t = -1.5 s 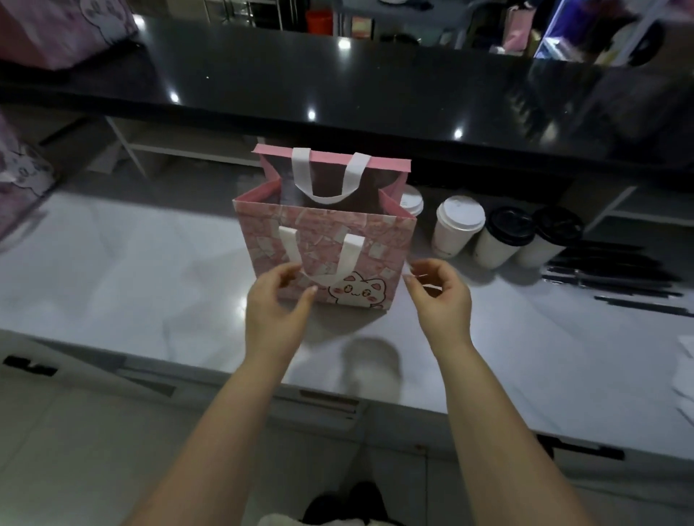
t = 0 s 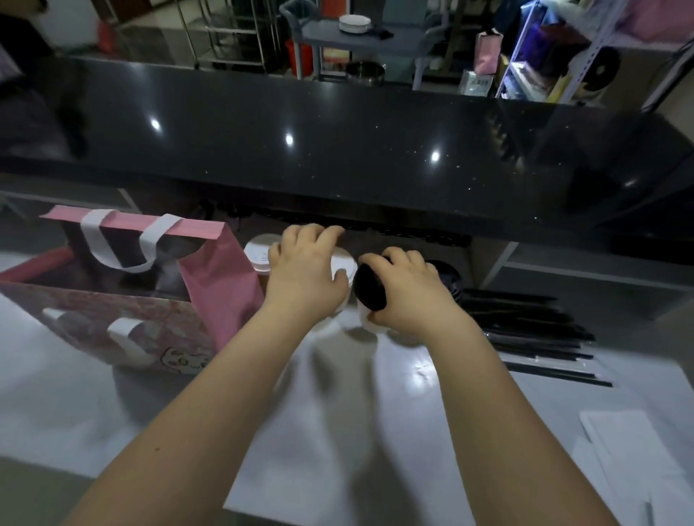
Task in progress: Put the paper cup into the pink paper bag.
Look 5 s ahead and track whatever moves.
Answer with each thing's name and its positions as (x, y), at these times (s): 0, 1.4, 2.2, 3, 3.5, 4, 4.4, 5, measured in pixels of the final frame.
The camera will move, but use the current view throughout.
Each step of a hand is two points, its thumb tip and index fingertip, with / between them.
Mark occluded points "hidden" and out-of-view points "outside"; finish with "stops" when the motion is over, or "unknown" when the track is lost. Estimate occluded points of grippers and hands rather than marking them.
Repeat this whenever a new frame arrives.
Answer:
pink cat-print bag with white handles: (146, 298) (153, 324) (152, 323) (151, 325) (152, 327) (152, 330) (154, 308) (154, 308)
white paper cup with black lid: (372, 293) (18, 216) (129, 298) (129, 298) (126, 320) (136, 304) stops
left hand: (340, 269)/(336, 227) (52, 291)/(69, 244) (43, 366)/(55, 236) (36, 366)/(46, 229) (40, 363)/(40, 228) (38, 326)/(37, 229) (85, 277)/(112, 242) (332, 332)/(353, 305)
right hand: (370, 311)/(363, 253) outside (115, 312)/(117, 248) (103, 310)/(118, 246) (92, 340)/(106, 282) (80, 319)/(101, 277) (119, 295)/(123, 279) (349, 369)/(366, 329)

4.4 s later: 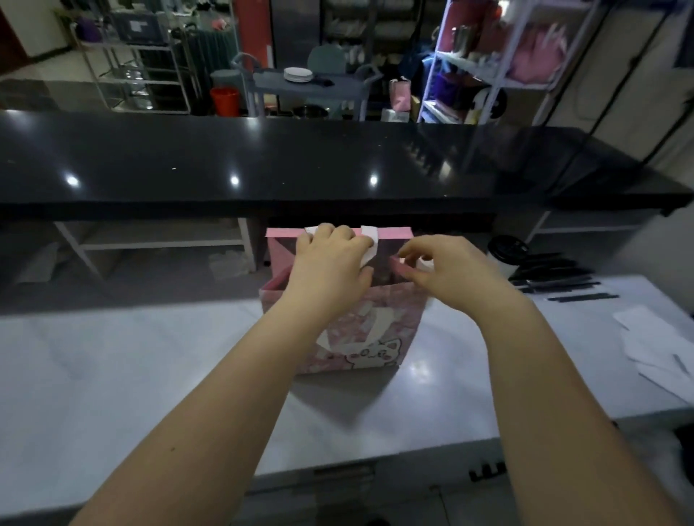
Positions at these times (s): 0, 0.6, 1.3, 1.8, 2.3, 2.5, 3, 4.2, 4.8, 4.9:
pink cat-print bag with white handles: (352, 314) (352, 314) (352, 314) (352, 314) (352, 314) (352, 314) (338, 311) (348, 312) stops
white paper cup with black lid: (506, 254) (506, 254) (507, 253) (505, 243) (470, 190) (424, 185) (350, 258) (358, 313) hidden hidden
left hand: (371, 261)/(370, 236) (506, 277)/(506, 259) (487, 275)/(479, 254) (483, 250)/(475, 228) (426, 222)/(419, 191) (365, 231)/(360, 203) (339, 296)/(336, 224) (351, 334)/(338, 234) (341, 281)/(336, 234) (346, 268)/(346, 233)
right hand: (400, 268)/(394, 258) (536, 292)/(534, 266) (501, 265)/(507, 232) (502, 258)/(500, 216) (458, 212)/(463, 153) (416, 202)/(421, 137) (343, 283)/(340, 224) (347, 327)/(346, 275) (347, 286)/(341, 257) (369, 273)/(365, 257)

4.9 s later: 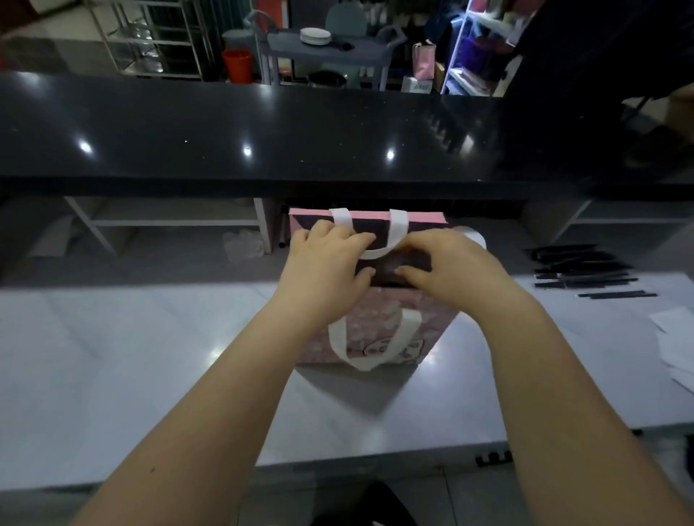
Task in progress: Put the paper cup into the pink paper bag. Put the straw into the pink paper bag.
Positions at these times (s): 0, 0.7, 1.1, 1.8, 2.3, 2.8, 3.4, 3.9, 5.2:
pink cat-print bag with white handles: (371, 304) (371, 304) (371, 304) (371, 304) (371, 304) (371, 304) (371, 304) (371, 304) (377, 282)
wrapped black straws: hidden hidden hidden hidden hidden (565, 261) (581, 239) (560, 218) (336, 216)
left hand: (373, 262)/(374, 223) (609, 301)/(605, 277) (625, 357)/(615, 337) (550, 303)/(544, 292) (564, 281)/(557, 270) (561, 266)/(551, 257) (558, 241)/(551, 227) (543, 247)/(537, 229) (350, 270)/(333, 198)
right hand: (398, 268)/(393, 250) (640, 329)/(642, 301) (665, 372)/(655, 351) (598, 317)/(589, 305) (604, 282)/(582, 265) (583, 268)/(574, 259) (601, 242)/(595, 238) (568, 231)/(575, 230) (353, 239)/(352, 236)

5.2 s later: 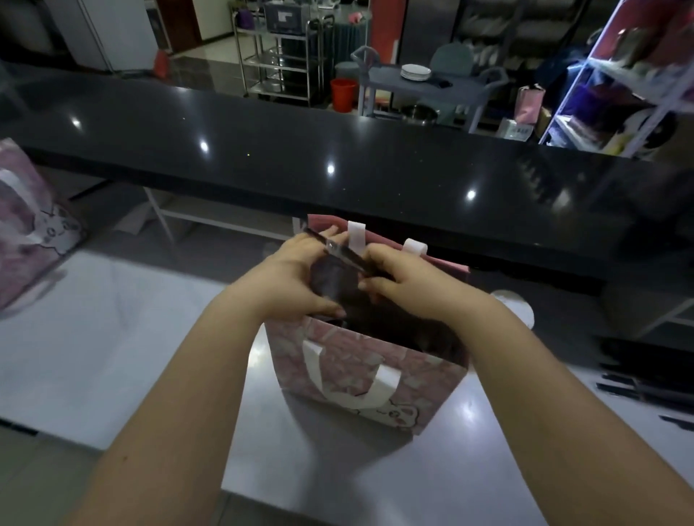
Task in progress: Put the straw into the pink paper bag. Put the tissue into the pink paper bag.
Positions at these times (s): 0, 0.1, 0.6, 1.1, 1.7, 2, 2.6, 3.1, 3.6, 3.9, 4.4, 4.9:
wrapped black straws: (345, 254) (353, 272) hidden hidden hidden hidden hidden hidden hidden hidden hidden hidden
folded white tissue: outside outside outside outside outside outside outside outside (680, 316) (506, 273) (392, 281) hidden
left hand: (346, 315)/(351, 234) (340, 319)/(344, 229) (382, 271)/(383, 227) (617, 334)/(621, 301) outside outside outside outside (547, 331)/(541, 297) (376, 303)/(377, 271) (343, 310)/(362, 248) (296, 286)/(292, 248)
right hand: (358, 282)/(356, 279) (370, 291)/(365, 287) (400, 291)/(394, 275) (641, 362)/(637, 331) outside outside outside outside (666, 312)/outside (502, 269)/(520, 261) (408, 282)/(395, 272) (482, 311)/(482, 298)

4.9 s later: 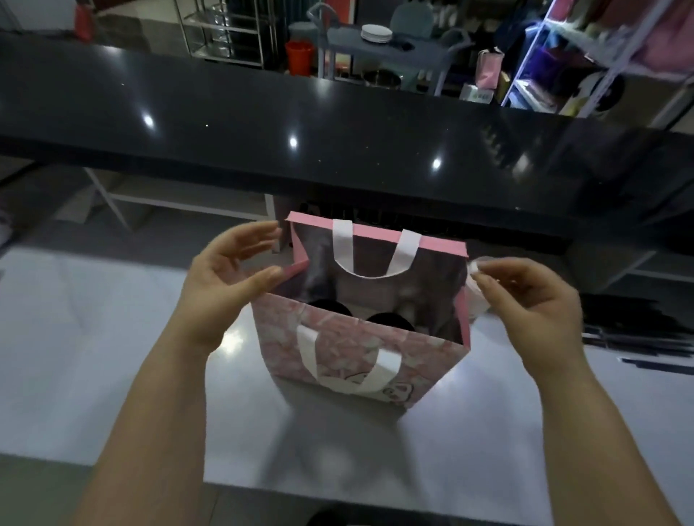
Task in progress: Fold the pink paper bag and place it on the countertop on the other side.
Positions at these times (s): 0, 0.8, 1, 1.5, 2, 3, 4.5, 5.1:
pink cat-print bag with white handles: (363, 320) (351, 381) (352, 385) (354, 388) (353, 400) (360, 400) (365, 400) (351, 369)
left hand: (285, 270)/(275, 227) (283, 340)/(288, 325) (287, 347)/(288, 331) (296, 333)/(283, 317) (302, 331)/(276, 294) (296, 329)/(289, 309) (316, 333)/(344, 327) (255, 311)/(275, 302)
right hand: (480, 280)/(479, 266) (432, 337)/(440, 338) (432, 342)/(440, 343) (431, 330)/(456, 312) (416, 355)/(390, 329) (462, 416)/(441, 356) (407, 337)/(399, 339) (442, 313)/(425, 307)

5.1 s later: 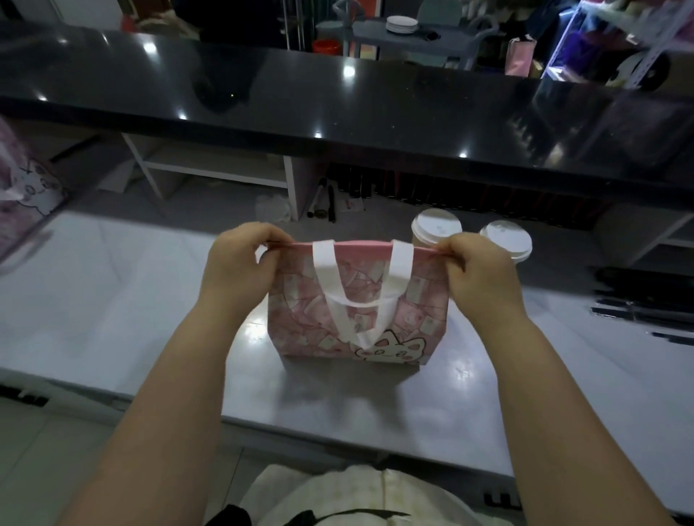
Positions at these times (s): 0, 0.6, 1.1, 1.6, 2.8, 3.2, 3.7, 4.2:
pink cat-print bag with white handles: (358, 302) (348, 280) (351, 276) (285, 287) hidden outside outside hidden
left hand: (270, 250)/(288, 241) (280, 302)/(272, 288) (278, 308)/(276, 301) (216, 350)/(207, 339) unknown
right hand: (450, 257)/(433, 252) (408, 311)/(417, 291) (402, 310)/(415, 293) (364, 286)/(358, 272) outside outside outside outside

